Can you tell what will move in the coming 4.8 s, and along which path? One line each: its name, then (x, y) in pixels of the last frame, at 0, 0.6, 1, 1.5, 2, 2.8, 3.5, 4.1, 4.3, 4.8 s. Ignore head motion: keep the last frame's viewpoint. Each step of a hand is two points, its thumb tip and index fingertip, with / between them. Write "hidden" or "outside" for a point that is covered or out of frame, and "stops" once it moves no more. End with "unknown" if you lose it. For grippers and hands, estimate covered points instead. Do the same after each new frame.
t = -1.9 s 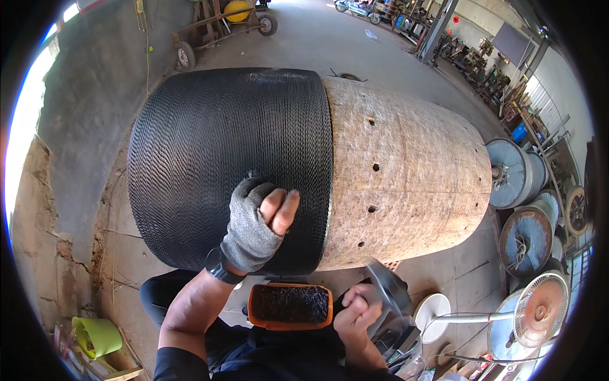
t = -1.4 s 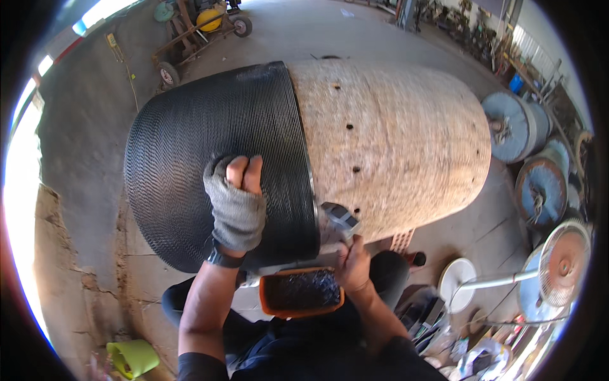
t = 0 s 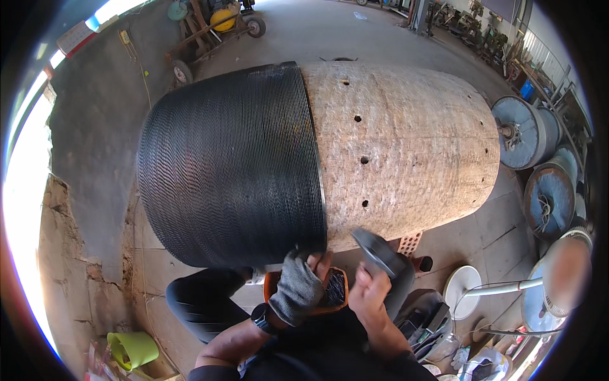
steel hammer: (375, 255) (404, 286) (365, 242) (380, 249) (354, 230) (355, 242) (350, 244) (346, 239) (368, 258) (373, 257)
left hand: (325, 274)/(326, 253) (325, 284)/(319, 285) (326, 282)/(320, 284) (319, 282)/(315, 284) (316, 279)/(311, 275) (260, 174)/(266, 156) (314, 237)/(328, 214) (323, 238)/(316, 203) (324, 283)/(325, 262) (321, 292)/(319, 289)
right hand: (353, 261)/(357, 260) (359, 272)/(361, 266) (355, 264)/(357, 263) (361, 266)/(362, 264) (352, 259)/(358, 259) (353, 266)/(359, 264) (348, 269)/(355, 267) (350, 269)/(359, 272) (354, 269)/(360, 264) (361, 278)/(361, 275)

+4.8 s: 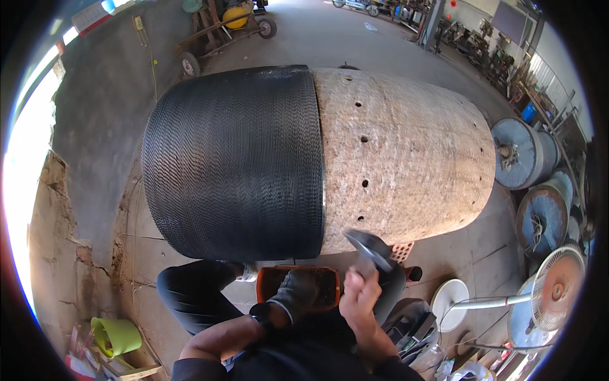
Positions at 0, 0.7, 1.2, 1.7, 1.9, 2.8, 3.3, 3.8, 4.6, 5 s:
steel hammer: (368, 253) (363, 252) (387, 282) (364, 258) (354, 239) (348, 243) (352, 247) (376, 259) (352, 235) (367, 241)
large wooden drum half wrapped in black strip: (320, 163) (320, 163) (320, 163) (321, 158) (322, 166) (325, 183) stops
left hand: (312, 288)/(309, 284) (317, 282)/(314, 284) (291, 209)/(298, 202) (285, 183)/(294, 169) (282, 173)/(289, 160) (318, 236)/(326, 206) (327, 232)/(328, 199) (328, 307)/(324, 303) (331, 300)/(327, 301) (305, 259)/(305, 257)
right hand: (355, 273)/(354, 271) (351, 274)/(353, 274) (350, 269)/(355, 270) (348, 265)/(355, 256) (346, 262)/(353, 255) (345, 268)/(353, 262) (346, 269)/(356, 261) (357, 276)/(360, 269) (352, 268)/(357, 267) (357, 267)/(361, 265)

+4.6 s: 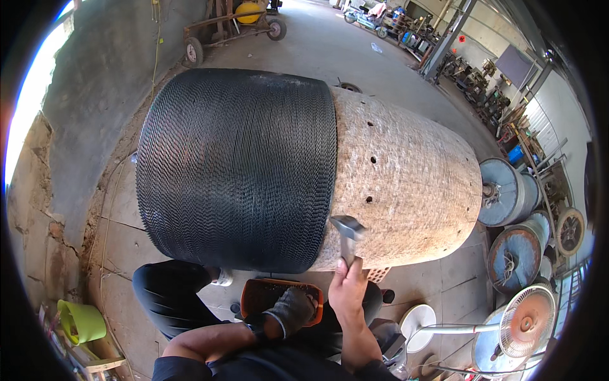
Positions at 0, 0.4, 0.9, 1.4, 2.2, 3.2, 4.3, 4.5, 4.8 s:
steel hammer: (348, 235) (363, 243) (385, 316) (341, 260) (340, 263) (355, 264) (347, 258) (387, 301) (389, 316)
large wooden drum half wrapped in black strip: (329, 174) (329, 174) (331, 183) (331, 197) (328, 197) (328, 197) (326, 191) (330, 189) (332, 198)
left hand: (311, 306)/(306, 306) (300, 253)/(302, 250) (276, 182)/(289, 168) (312, 250)/(335, 232) (320, 245)/(329, 212) (307, 312)/(301, 310) (291, 212)/(305, 200) (294, 208)/(306, 195) (289, 195)/(297, 184)
right hand: (346, 269)/(349, 270) (351, 268)/(354, 268) (350, 280)/(356, 272) (334, 284)/(339, 288) (332, 284)/(341, 280) (343, 289)/(344, 287) (341, 287)/(344, 288) (343, 288)/(347, 290) (347, 300)/(351, 295)

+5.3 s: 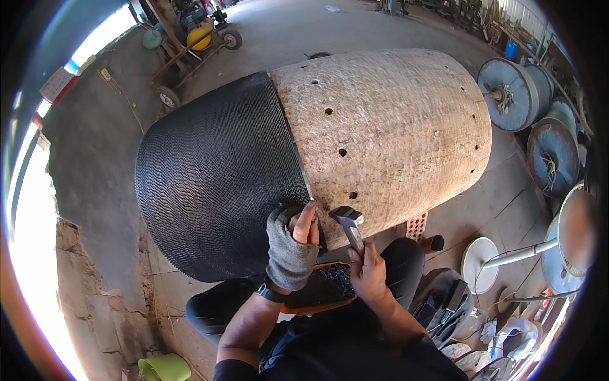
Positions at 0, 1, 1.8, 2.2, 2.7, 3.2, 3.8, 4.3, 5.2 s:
steel hammer: (349, 225) (388, 244) (350, 221) (368, 210) (370, 233) (371, 232) (357, 236) (350, 242) (402, 282)
large wooden drum half wrapped in black strip: (301, 158) (303, 161) (303, 161) (303, 161) (303, 161) (303, 158) (310, 177) (311, 185) (311, 185)
left hand: (307, 222)/(312, 201) (331, 276)/(329, 257) (345, 283)/(343, 285) (349, 287)/(339, 289) (298, 230)/(294, 226) (278, 202)/(279, 182) (293, 222)/(302, 207) (320, 237)/(317, 210) (346, 302)/(340, 294)
right hand: (354, 252)/(360, 244) (368, 260)/(368, 253) (358, 252)/(363, 253) (357, 239)/(352, 250) (364, 261)/(368, 257) (358, 254)/(365, 250) (356, 261)/(363, 261) (354, 268)/(361, 261) (369, 279)/(370, 272)

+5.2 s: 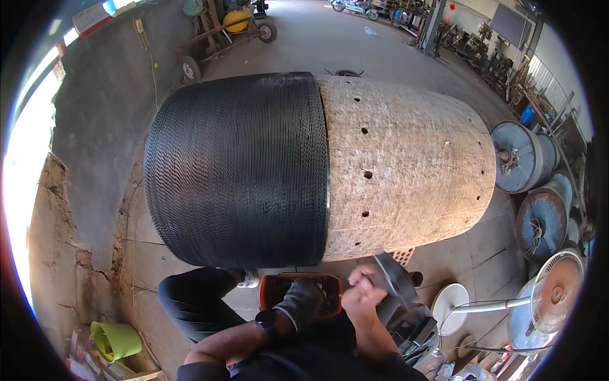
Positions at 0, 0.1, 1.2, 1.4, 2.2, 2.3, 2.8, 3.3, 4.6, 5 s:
steel hammer: (391, 283) (343, 232) (358, 240) (345, 232) (344, 247) (343, 248) (344, 252) (346, 247) (356, 253) (377, 280)
left hand: (322, 302)/(317, 293) (321, 303)/(315, 295) (278, 199)/(281, 192) (277, 190)/(287, 173) (312, 241)/(328, 217) (312, 241)/(328, 213) (326, 231)/(326, 201) (326, 307)/(321, 296) (315, 286)/(314, 276) (278, 206)/(286, 190)
right hand: (359, 275)/(360, 269) (346, 259)/(351, 257) (349, 264)/(354, 260) (345, 259)/(353, 254) (342, 273)/(351, 267) (342, 274)/(351, 268) (341, 277)/(349, 271) (343, 275)/(348, 272) (347, 278)/(352, 275) (352, 287)/(353, 283)

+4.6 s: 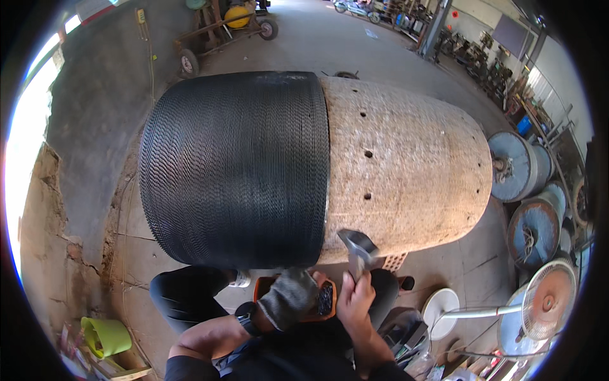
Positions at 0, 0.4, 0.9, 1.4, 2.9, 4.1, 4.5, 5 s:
steel hammer: (358, 251) (379, 280) (343, 256) (346, 254) (403, 299) (358, 259) (348, 267) (345, 264)
large wooden drum half wrapped in black strip: (324, 170) (328, 170) (326, 183) (328, 194) (328, 194) (333, 206) stops
left hand: (315, 283)/(314, 273) (281, 197)/(291, 180) (308, 237)/(325, 225) (326, 243)/(333, 219) (319, 309)/(314, 310) (293, 237)/(309, 226) (314, 264)/(328, 247) (325, 262)/(329, 235)
right hand: (348, 276)/(353, 273) (354, 286)/(354, 281) (339, 278)/(347, 274) (343, 280)/(353, 271) (359, 289)/(362, 283) (346, 284)/(352, 283) (343, 290)/(349, 288) (343, 292)/(351, 287)

